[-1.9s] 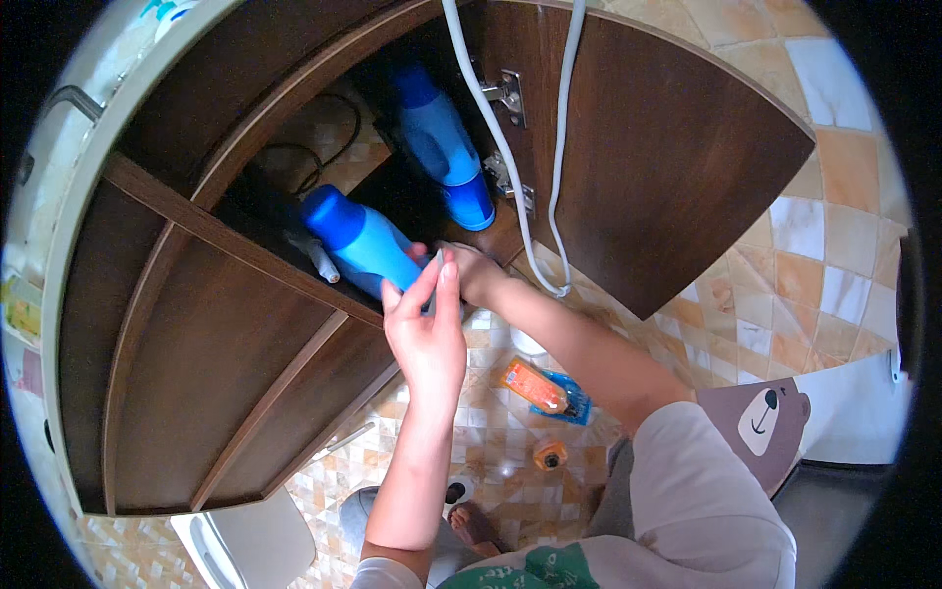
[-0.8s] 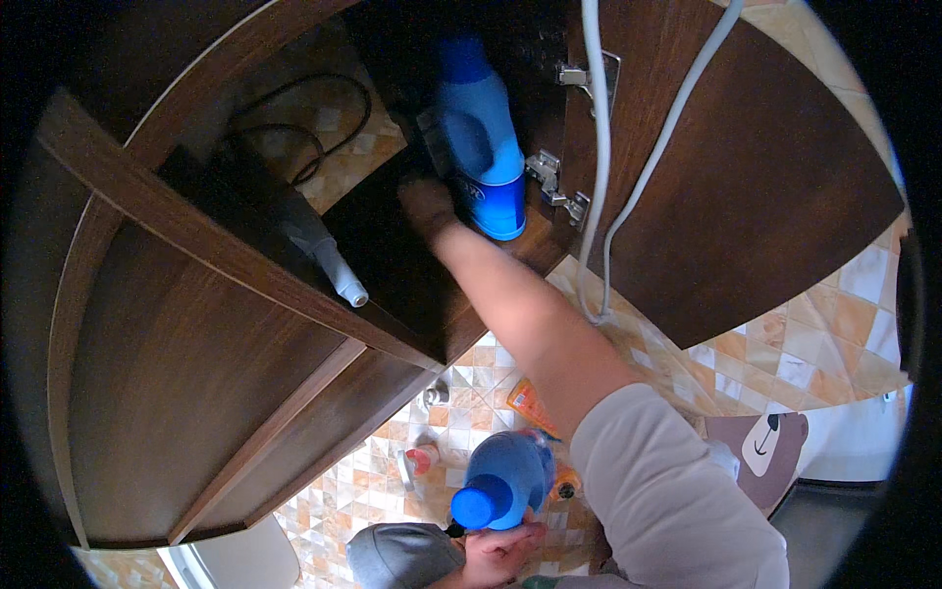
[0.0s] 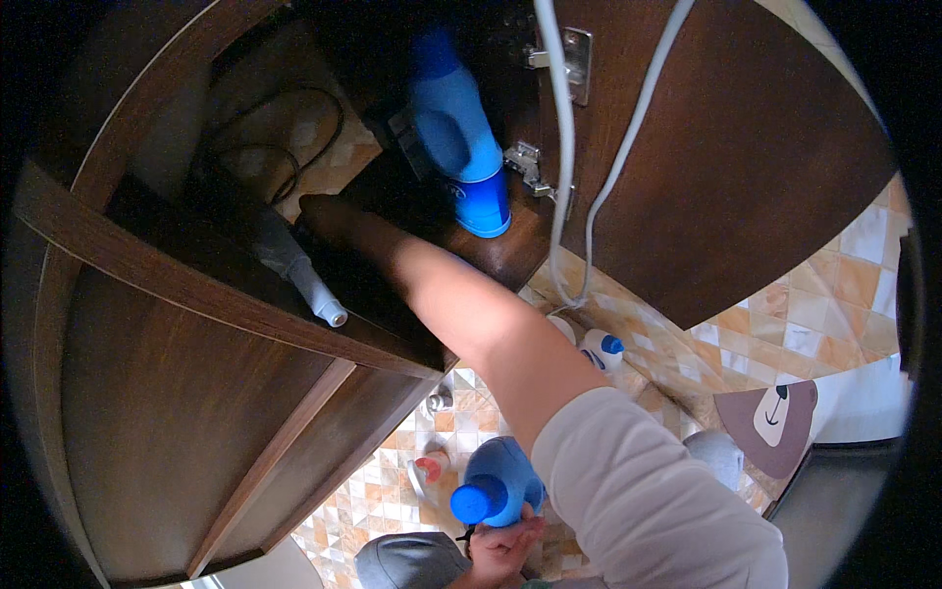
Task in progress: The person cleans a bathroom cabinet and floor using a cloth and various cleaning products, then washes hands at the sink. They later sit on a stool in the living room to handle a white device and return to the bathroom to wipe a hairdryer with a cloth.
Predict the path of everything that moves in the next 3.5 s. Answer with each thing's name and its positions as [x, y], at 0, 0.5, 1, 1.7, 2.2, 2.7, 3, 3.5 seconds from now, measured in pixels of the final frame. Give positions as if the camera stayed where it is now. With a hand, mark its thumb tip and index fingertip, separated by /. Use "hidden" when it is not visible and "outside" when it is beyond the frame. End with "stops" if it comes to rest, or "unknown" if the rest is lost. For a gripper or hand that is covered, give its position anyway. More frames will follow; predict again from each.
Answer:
large blue detergent jug: [499, 480] [520, 479] [522, 474] [524, 480] [520, 480] [529, 476] [503, 450] [384, 189]
blue detergent jug with dark label: [459, 135] [459, 135] [459, 135] [392, 158] [310, 195] [308, 207] stops
crumpled white wipe: [357, 187] [348, 233] [483, 252] [441, 225] [371, 238] [387, 231] [563, 348] [619, 395]
left hand: [534, 529]/[535, 523] [548, 524]/[551, 518] [550, 518]/[554, 510] [555, 526]/[556, 520] [550, 524]/[553, 523] [558, 524]/[557, 522] [553, 511]/[557, 507] [426, 146]/[404, 146]
right hand: [306, 224]/[310, 212] [355, 237]/[343, 237] [506, 236]/[493, 227] [453, 199]/[449, 205] [367, 222]/[371, 218] [384, 212]/[387, 211] [541, 314]/[530, 314] [591, 361]/[582, 360]

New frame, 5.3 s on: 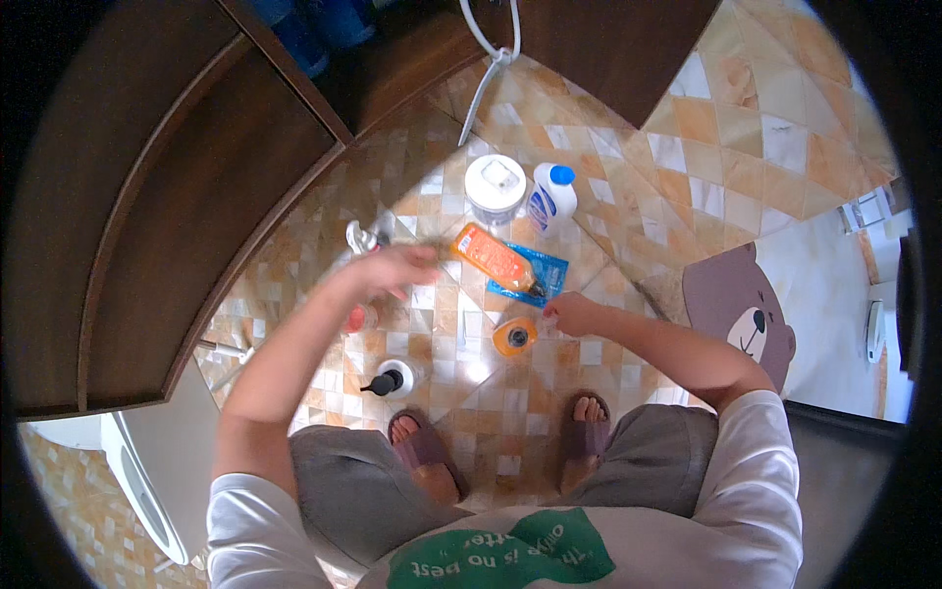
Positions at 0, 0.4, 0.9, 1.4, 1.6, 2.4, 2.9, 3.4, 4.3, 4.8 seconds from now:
orange bottle with black cap: [515, 337] [515, 336] [514, 314] outside outside outside stops
orange bottle with black cap: [495, 258] [495, 258] [495, 258] [495, 258] [495, 258] [495, 258] [491, 260] [465, 234] [437, 219] [344, 260]
left hand: [446, 286]/[437, 263] [377, 310]/[372, 286] [352, 284]/[331, 298] [445, 407]/[413, 353] [479, 433]/[462, 389] [454, 427]/[438, 396] [465, 430]/[453, 394] [480, 436]/[470, 391] [463, 447]/[457, 402] [465, 460]/[484, 409]
right hand: [548, 326]/[545, 315] [526, 361]/[504, 314] [507, 335]/[513, 288] [365, 1]/outside outside [380, 22]/outside [506, 302]/[516, 245] [482, 249]/[484, 224] [418, 231]/[438, 199] [337, 382]/[352, 144]

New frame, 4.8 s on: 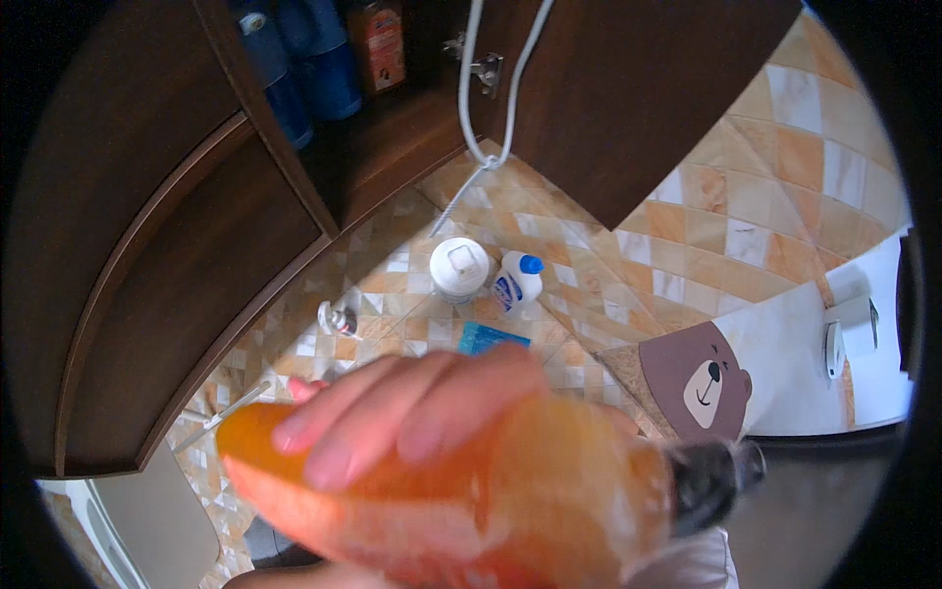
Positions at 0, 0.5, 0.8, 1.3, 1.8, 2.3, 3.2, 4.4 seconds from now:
orange bottle with black cap: [471, 493] [414, 160] [381, 38] [383, 52] [386, 69] [388, 86] stops
clear bottle with black pump: [369, 460] [369, 460] [369, 460] [369, 460] [369, 460] [373, 461] [294, 88] [294, 133]
left hand: [458, 537]/[471, 492] [463, 544]/[462, 521] [468, 541]/[459, 521] [462, 539]/[450, 515] [466, 536]/[458, 514] [463, 547]/[461, 522] [468, 545]/[458, 512] [457, 534]/[461, 505]
right hand: [521, 581]/[431, 360] [341, 243]/[420, 120] [356, 65]/[414, 26] [388, 62]/[417, 41] [375, 561]/[345, 550] [388, 478]/[364, 439] [269, 109]/[310, 54] [328, 408]/[317, 381]

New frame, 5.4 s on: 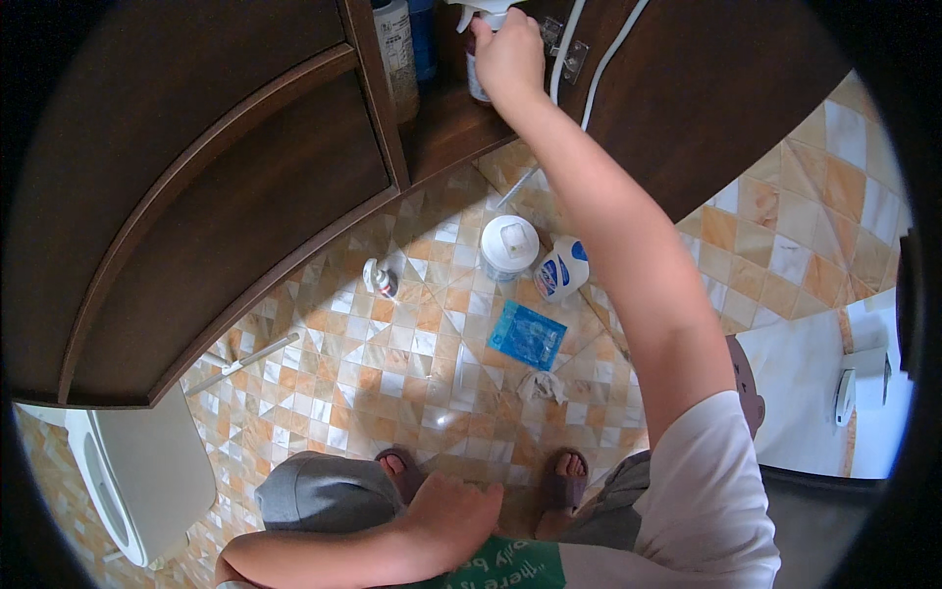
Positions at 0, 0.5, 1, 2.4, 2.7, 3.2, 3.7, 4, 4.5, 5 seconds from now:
red spray bottle with white trigger: [483, 56] [497, 69] [503, 81] stops
small white spray bottle with navy label: [381, 278] [381, 278] [381, 278] [477, 96] [427, 75] [431, 86] stops
flat blue packet: [527, 336] [527, 336] [527, 336] [527, 336] [527, 336] [527, 336] [527, 336] [525, 334] [529, 182] [467, 59]
left hand: [488, 522]/[493, 493] [487, 520]/[486, 483] [477, 503]/[486, 475] [495, 520]/[491, 487] [495, 516]/[488, 490] [485, 521]/[482, 484] [463, 504]/[450, 471] [470, 499]/[458, 463] [479, 498]/[468, 463] [476, 508]/[464, 485]
right hand: [472, 22]/[504, 15] [504, 37]/[555, 7] [402, 272]/[390, 261] [471, 35]/[488, 32] [420, 15]/[436, 15] [440, 104]/[447, 66] [535, 367]/[536, 342] [542, 345]/[550, 326] [544, 246]/[567, 232] [465, 96]/[497, 84]

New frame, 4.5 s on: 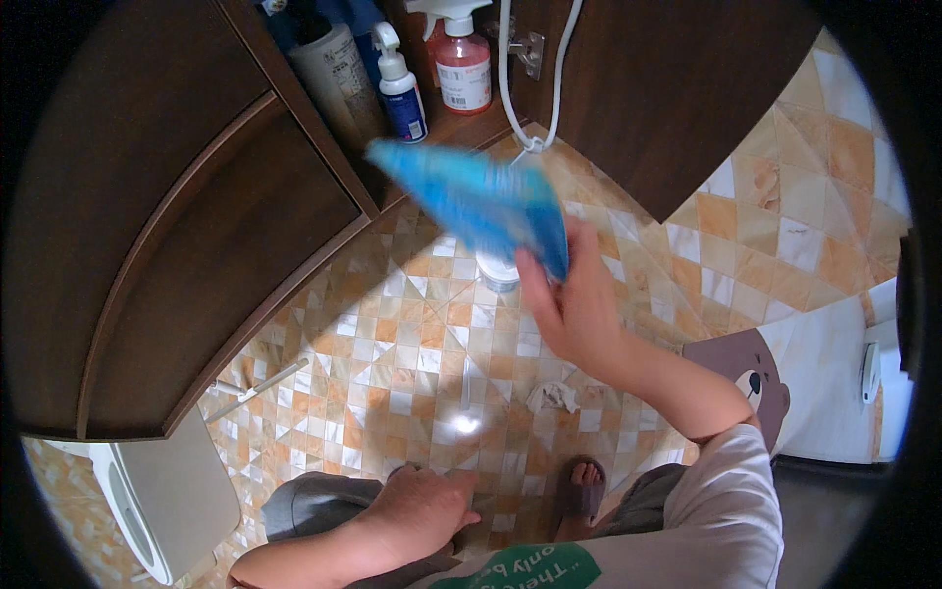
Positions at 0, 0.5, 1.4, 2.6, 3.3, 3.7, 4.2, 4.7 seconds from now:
crumpled white wipe: [552, 398] [552, 398] [540, 394] [556, 399] [409, 366] [460, 334] [455, 332] [422, 288]
flat blue packet: [478, 199] [421, 74] hidden hidden hidden hidden hidden hidden
left hand: [476, 518]/[467, 482] [473, 527]/[462, 505] [463, 539]/[461, 502] [458, 534]/[463, 495] [448, 529]/[455, 498] [457, 536]/[462, 502] [449, 536]/[456, 500] [425, 518]/[436, 498]
right hand: [518, 260]/[543, 242] [428, 111]/[459, 94] [554, 398]/[556, 387] [563, 416]/[559, 403] [413, 383]/[413, 373] [455, 367]/[456, 359] [450, 347]/[452, 344] [424, 319]/[423, 311]

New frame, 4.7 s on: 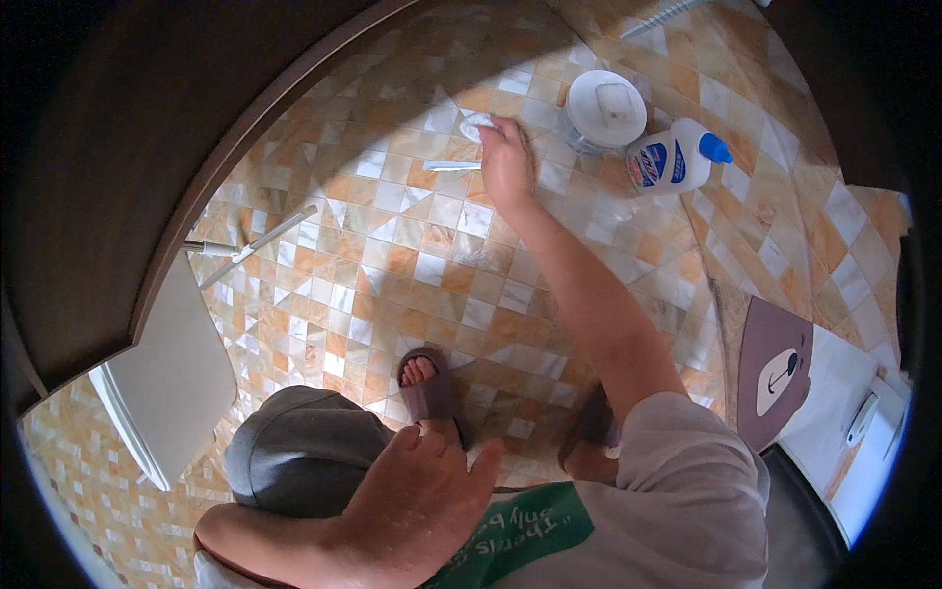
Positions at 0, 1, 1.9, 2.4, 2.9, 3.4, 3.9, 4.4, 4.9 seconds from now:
crumpled white wipe: [477, 127] [413, 302] [473, 191] [670, 304] [463, 336] [618, 293] outside hidden hidden
thin white plastic strip: [452, 166] hidden hidden hidden hidden [612, 303] outside hidden hidden
left hand: [461, 484]/[477, 452] [466, 500]/[490, 461] [472, 490]/[493, 462] [496, 499]/[527, 471] [473, 502]/[498, 470] [535, 484]/[534, 467] [542, 497]/[563, 472] unknown
right hand: [472, 167]/[471, 155] [412, 296]/[406, 283] [474, 208]/[467, 203] [659, 305]/[666, 298] [466, 351]/[459, 339] [635, 294]/[615, 262] outside/[741, 553] unknown

